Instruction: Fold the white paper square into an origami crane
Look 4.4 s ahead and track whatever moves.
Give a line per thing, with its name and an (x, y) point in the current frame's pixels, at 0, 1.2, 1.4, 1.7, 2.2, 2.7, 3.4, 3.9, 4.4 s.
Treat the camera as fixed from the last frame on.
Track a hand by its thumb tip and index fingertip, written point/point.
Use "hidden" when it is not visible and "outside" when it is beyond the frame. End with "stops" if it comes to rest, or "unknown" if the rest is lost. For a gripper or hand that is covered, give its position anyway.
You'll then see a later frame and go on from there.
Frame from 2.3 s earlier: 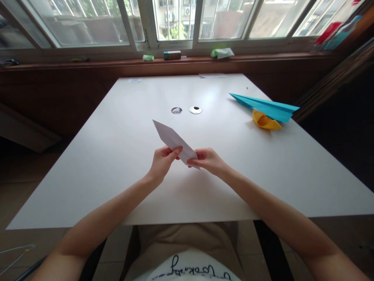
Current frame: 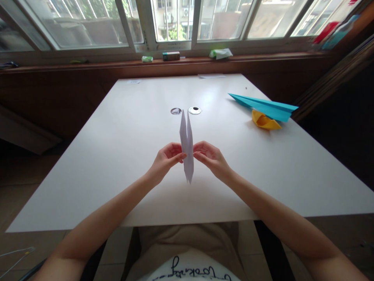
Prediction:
white folded origami paper: (187, 147) (189, 146) (190, 147) (192, 149) (193, 149) (193, 150) (199, 160) (201, 169) (200, 168)
left hand: (186, 154)/(185, 150) (189, 157)/(186, 154) (189, 158)/(187, 156) (191, 160)/(188, 158) (190, 159)/(189, 157) (186, 154)/(189, 155) (184, 158)/(185, 159) (184, 168)/(186, 173) (188, 164)/(191, 164)
right hand: (193, 154)/(192, 152) (189, 162)/(191, 165) (187, 163)/(190, 165) (187, 166)/(189, 165) (191, 165)/(191, 164) (192, 158)/(188, 160) (191, 160)/(189, 155) (194, 167)/(189, 164) (193, 165)/(187, 162)

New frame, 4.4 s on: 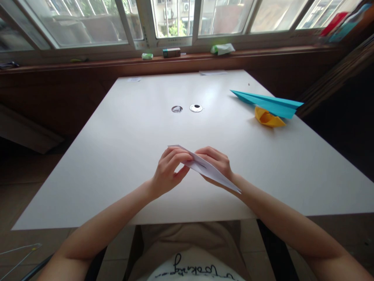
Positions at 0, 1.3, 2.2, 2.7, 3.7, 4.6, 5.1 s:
white folded origami paper: (202, 167) (189, 162) (195, 162) (196, 163) (185, 139) (187, 165) (192, 165)
left hand: (190, 163)/(193, 163) (195, 158)/(199, 165) (202, 172)/(206, 173) (201, 174)/(206, 173) (165, 134)/(162, 134) (192, 158)/(195, 161) (190, 154)/(194, 160)
right hand: (196, 164)/(189, 161) (189, 162)/(191, 173) (192, 154)/(194, 157) (192, 153)/(195, 156) (204, 140)/(205, 140) (197, 152)/(198, 151) (197, 152)/(203, 153)

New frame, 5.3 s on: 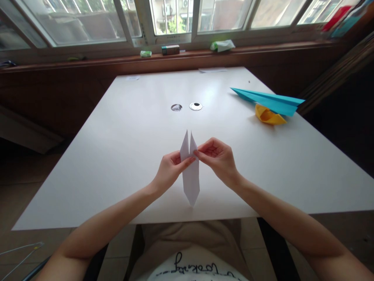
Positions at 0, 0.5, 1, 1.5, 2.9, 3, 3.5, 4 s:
white folded origami paper: (191, 169) (191, 174) (193, 176) (191, 166) (190, 178) (191, 179) (194, 180) (191, 178)
left hand: (195, 157)/(194, 157) (196, 163)/(196, 163) (198, 167)/(197, 169) (194, 160)/(194, 158) (184, 152)/(179, 157) (184, 151)/(180, 157) (190, 156)/(188, 153) (186, 153)/(182, 155)
right hand: (195, 153)/(203, 152) (193, 155)/(193, 157) (198, 150)/(202, 146) (195, 158)/(200, 149) (191, 163)/(199, 166) (191, 162)/(199, 165) (192, 160)/(198, 161) (192, 161)/(200, 160)

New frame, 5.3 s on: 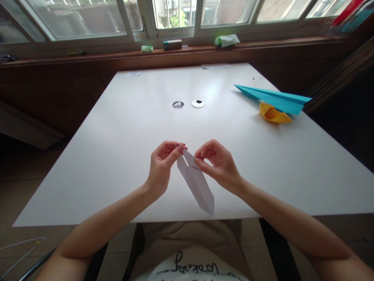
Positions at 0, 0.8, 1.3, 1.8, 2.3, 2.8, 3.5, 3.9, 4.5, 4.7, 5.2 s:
white folded origami paper: (195, 179) (197, 167) (196, 167) (195, 168) (195, 171) (195, 171) (198, 177) (199, 178) (193, 168) (194, 171) (197, 156)
left hand: (183, 147)/(182, 147) (192, 155)/(186, 155) (193, 156)/(188, 155) (192, 157)/(189, 159) (194, 159)/(190, 162) (195, 160)/(185, 158) (198, 164)/(191, 162) (197, 166)/(193, 165) (189, 153)/(181, 154) (189, 153)/(180, 153) (196, 156)/(194, 158)
right hand: (196, 160)/(206, 158) (205, 151)/(214, 153) (200, 153)/(204, 156) (199, 153)/(200, 156) (195, 154)/(196, 156) (196, 154)/(197, 156) (207, 147)/(207, 146) (210, 143)/(212, 150) (196, 159)/(198, 162) (198, 156)/(198, 160) (203, 146)/(208, 151)

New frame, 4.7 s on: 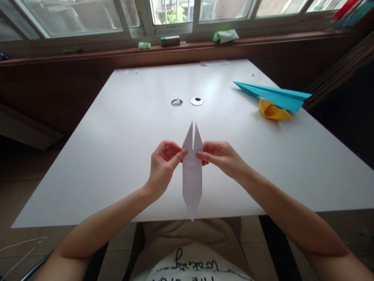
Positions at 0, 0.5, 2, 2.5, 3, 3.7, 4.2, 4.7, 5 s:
white folded origami paper: (193, 169) (196, 155) (196, 157) (190, 157) (192, 155) (194, 156) (194, 156) (193, 153) (190, 153)
left hand: (187, 151)/(178, 152) (195, 154)/(193, 157) (186, 148)/(185, 144) (187, 150)/(184, 153) (186, 147)/(183, 152) (189, 152)/(184, 154) (189, 151)/(182, 155) (190, 151)/(185, 141) (187, 149)/(189, 153)
right hand: (196, 154)/(197, 158) (202, 144)/(207, 150) (203, 147)/(199, 144) (196, 156)/(193, 148) (197, 155)/(198, 149) (198, 149)/(201, 152) (199, 149)/(204, 153) (198, 151)/(207, 148) (195, 152)/(201, 144)

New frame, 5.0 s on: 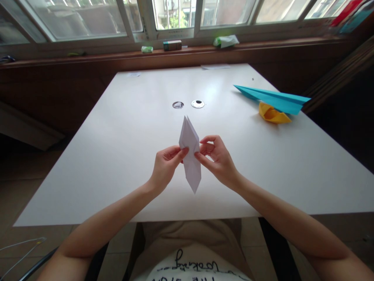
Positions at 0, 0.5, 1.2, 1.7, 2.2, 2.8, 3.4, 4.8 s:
white folded origami paper: (191, 154) (194, 165) (194, 165) (192, 166) (192, 162) (195, 170) (196, 177) (186, 145)
left hand: (188, 150)/(190, 153) (188, 150)/(190, 163) (198, 157)/(200, 167) (194, 152)/(199, 166) (190, 152)/(197, 163) (186, 151)/(182, 168) (190, 156)/(194, 166) (184, 144)/(186, 144)
right hand: (196, 153)/(202, 145) (197, 153)/(198, 159) (198, 149)/(201, 156) (192, 156)/(191, 165) (196, 153)/(195, 164) (197, 153)/(193, 162) (198, 149)/(198, 161) (203, 149)/(198, 136)

